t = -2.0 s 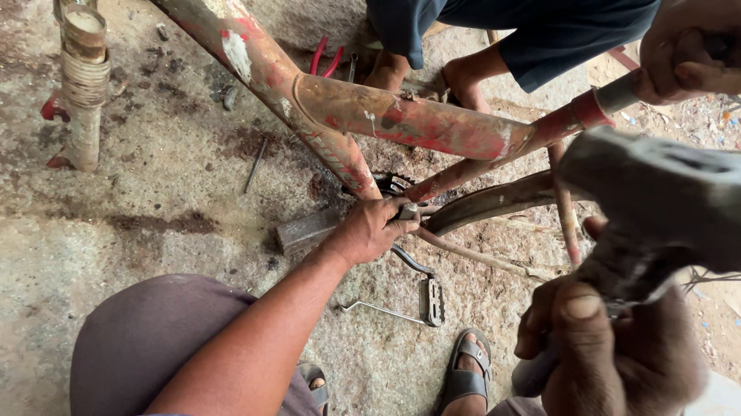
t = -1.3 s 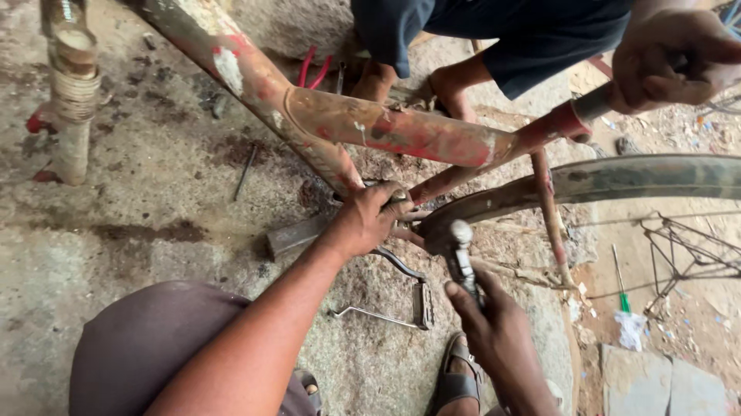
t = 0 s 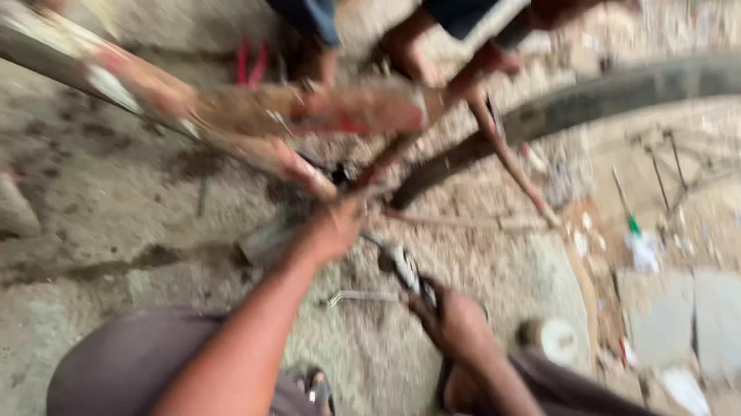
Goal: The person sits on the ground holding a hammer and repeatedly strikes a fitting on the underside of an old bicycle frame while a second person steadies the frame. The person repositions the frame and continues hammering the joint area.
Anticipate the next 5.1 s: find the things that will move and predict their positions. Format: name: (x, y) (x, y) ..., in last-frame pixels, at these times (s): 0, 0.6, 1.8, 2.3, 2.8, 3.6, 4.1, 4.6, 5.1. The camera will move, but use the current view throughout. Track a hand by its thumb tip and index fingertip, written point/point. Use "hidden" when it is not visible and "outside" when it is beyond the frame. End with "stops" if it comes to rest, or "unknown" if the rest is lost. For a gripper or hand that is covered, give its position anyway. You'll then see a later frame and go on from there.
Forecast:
steel hammer: (415, 283) (484, 266) (474, 304) (480, 298) (486, 297) (468, 266) (448, 265) (424, 262) (445, 269)
left hand: (372, 215)/(374, 199) (413, 264)/(418, 263) (413, 239)/(408, 245) (419, 247)/(413, 252) (421, 248)/(416, 243) (408, 262)/(420, 245) (389, 267)/(411, 250) (414, 278)/(392, 270) (361, 196)/(356, 186)
right hand: (405, 297)/(418, 272) (472, 260)/(471, 263) (472, 288)/(456, 288) (476, 287)/(460, 285) (478, 292)/(473, 291) (468, 265)/(454, 266) (434, 248)/(428, 251) (407, 254)/(410, 257) (416, 279)/(431, 283)

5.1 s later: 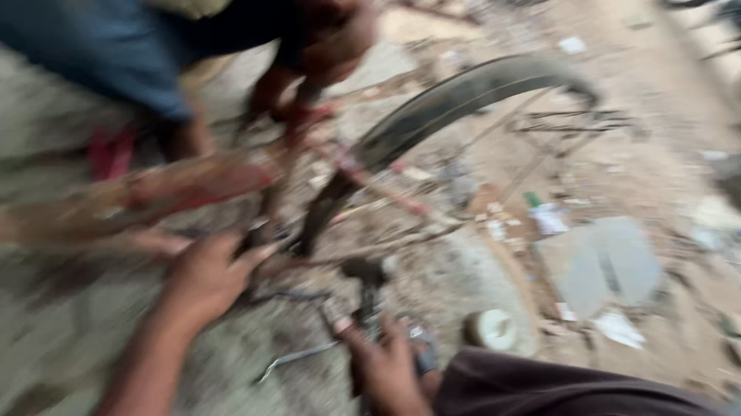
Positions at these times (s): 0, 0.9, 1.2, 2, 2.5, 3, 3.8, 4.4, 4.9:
steel hammer: (370, 300) (365, 322) (364, 323) (335, 323) (343, 317) (373, 290) (361, 310) (437, 268) (468, 301)
dark steel chisel: hidden (265, 256) (267, 258) (264, 252) (265, 258) (276, 265) (274, 256) (289, 270) (268, 268)
left hand: (265, 258)/(259, 249) (278, 266)/(281, 245) (280, 268)/(282, 245) (276, 265)/(277, 252) (279, 263)/(278, 251) (286, 274)/(290, 249) (288, 262)/(281, 248) (294, 276)/(291, 259) (282, 270)/(277, 252)
right hand: (344, 322)/(363, 318) (338, 329)/(347, 333) (335, 329)/(346, 333) (314, 342)/(333, 346) (317, 327)/(329, 330) (349, 306)/(360, 314) (331, 313)/(345, 326) (394, 298)/(392, 296) (422, 326)/(410, 320)

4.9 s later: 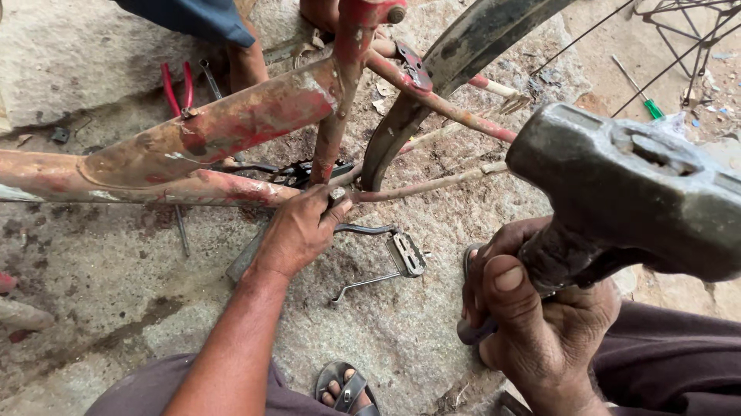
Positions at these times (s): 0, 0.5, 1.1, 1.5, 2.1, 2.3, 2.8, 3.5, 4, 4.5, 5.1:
steel hammer: (579, 237) (397, 250) (448, 238) (442, 235) (411, 244) (443, 237) (438, 232) (400, 269) (422, 246) (421, 233) (405, 232)
dark steel chisel: (335, 199) (333, 197) (330, 196) (333, 197) (351, 212) (329, 193) (332, 199) (331, 195) (330, 193) (339, 184) (357, 197)
left hand: (349, 200)/(343, 182) (351, 220)/(357, 199) (347, 200)/(340, 193) (351, 201)/(346, 186) (360, 216)/(369, 188) (352, 203)/(348, 185) (348, 206)/(347, 194) (340, 226)/(350, 207) (347, 200)/(344, 189) (356, 192)/(350, 180) (367, 209)/(372, 190)
right hand: (513, 266)/(494, 257) (395, 256)/(409, 269) (415, 239)/(427, 255) (412, 240)/(425, 256) (398, 264)/(418, 263) (417, 249)/(428, 247) (408, 240)/(420, 249) (380, 286)/(408, 285) (394, 255)/(409, 261) (393, 245)/(408, 254) (403, 239)/(421, 231)

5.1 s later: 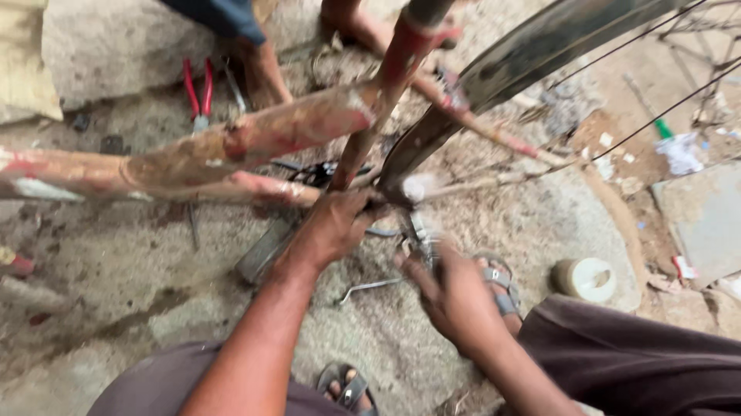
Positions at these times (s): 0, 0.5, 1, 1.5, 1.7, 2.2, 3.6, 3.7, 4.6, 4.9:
steel hammer: (419, 243) (445, 251) (416, 293) (402, 316) (402, 316) (404, 316) (405, 305) stops
dark steel chisel: (370, 205) (343, 182) (301, 284) (301, 317) stops
rusty red bicycle frame: (324, 141) (324, 141) (324, 141) (324, 141) (324, 141) (324, 141) (329, 117) (328, 111) (318, 103) (288, 100)
rectangular metal block: (263, 253) (263, 253) (263, 253) (241, 261) (240, 266) (304, 249) (326, 216) (327, 213) (327, 206) (318, 207)
left hand: (379, 216)/(385, 198) (359, 185)/(355, 177) (341, 248)/(330, 238) (286, 235)/(283, 232) (287, 244)/(275, 225) (309, 254)/(305, 214) (348, 232)/(332, 191) (353, 226)/(333, 182) (333, 219)/(333, 180) (330, 214)/(327, 182)
right hand: (417, 249)/(434, 242) (421, 252)/(432, 267) (393, 286)/(403, 300) (388, 327)/(411, 335) (389, 330)/(416, 332) (390, 333)/(416, 328) (410, 37)/(383, 48) (408, 31)/(386, 40) (420, 13)/(395, 33) outside/(392, 10)

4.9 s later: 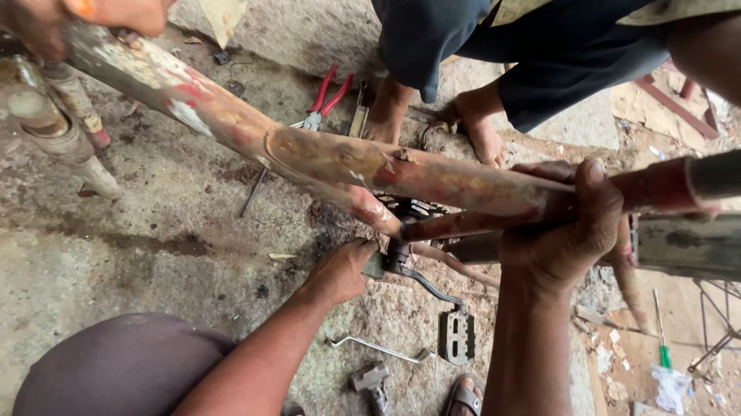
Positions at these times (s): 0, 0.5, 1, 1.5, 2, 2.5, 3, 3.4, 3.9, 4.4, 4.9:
steel hammer: (374, 388) (374, 388) (374, 388) (374, 388) (374, 388) (374, 388) outside (366, 405) (448, 333) outside (680, 355)
rusty red bicycle frame: (452, 194) (444, 186) (436, 179) (441, 179) (440, 180) (416, 201) (422, 201) (430, 204) (425, 192) stops
rectangular metal block: (370, 265) (370, 267) (367, 267) (356, 267) (364, 267) (344, 282) stops
left hand: (365, 270)/(379, 241) (369, 276)/(377, 257) (361, 269)/(374, 252) (358, 273)/(378, 244) (362, 260)/(374, 246) (446, 217)/(413, 126) (403, 191)/(415, 131) (397, 195)/(406, 136) (406, 164)/(427, 104) (401, 144)/(435, 109) (401, 160)/(431, 115)
right hand: (600, 174)/(565, 175) (577, 173)/(550, 169) (581, 167)/(555, 162) (595, 198)/(554, 182) (587, 173)/(564, 165) (559, 165)/(536, 163) (346, 407)/(377, 401) (352, 415)/(374, 405) (433, 343)/(426, 346) (525, 336)/(504, 338) (524, 336)/(503, 346)

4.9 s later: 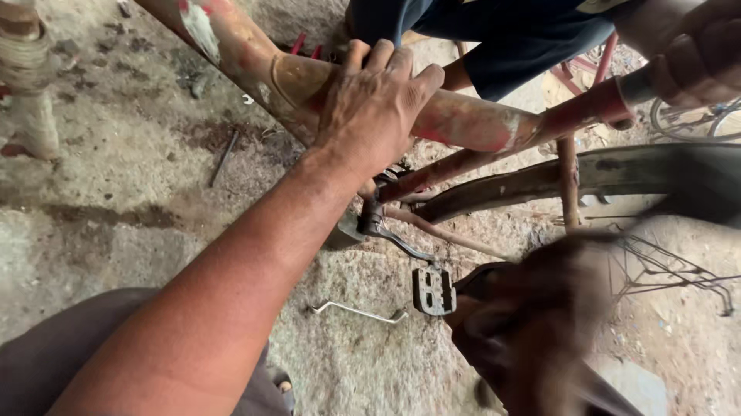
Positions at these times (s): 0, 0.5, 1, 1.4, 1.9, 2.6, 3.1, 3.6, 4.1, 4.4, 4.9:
steel hammer: (625, 237) (546, 229) (450, 247) (419, 270) (700, 331) (568, 300) (310, 362) stops
rusty red bicycle frame: (428, 136) (429, 131) (432, 132) (427, 132) (428, 132) (433, 133) (435, 132) (431, 132) (403, 143) (403, 148) (406, 149)
left hand: (400, 115)/(430, 73) (407, 118)/(436, 64) (405, 119)/(430, 71) (403, 127)/(428, 70) (399, 125)/(424, 68) (406, 133)/(430, 70) (404, 133)/(431, 68) (406, 130)/(428, 65) (382, 153)/(399, 93) (382, 154)/(403, 92) (409, 160)/(400, 74)
right hand: (511, 250)/(491, 266) (485, 266)/(473, 285) (440, 274)/(436, 297) (411, 262)/(406, 287) (496, 257)/(486, 292) (466, 289)/(462, 293) (396, 283)/(437, 268) (420, 286)/(440, 286) (399, 285)/(419, 280) (391, 285)/(426, 274) (317, 372)/(327, 352)

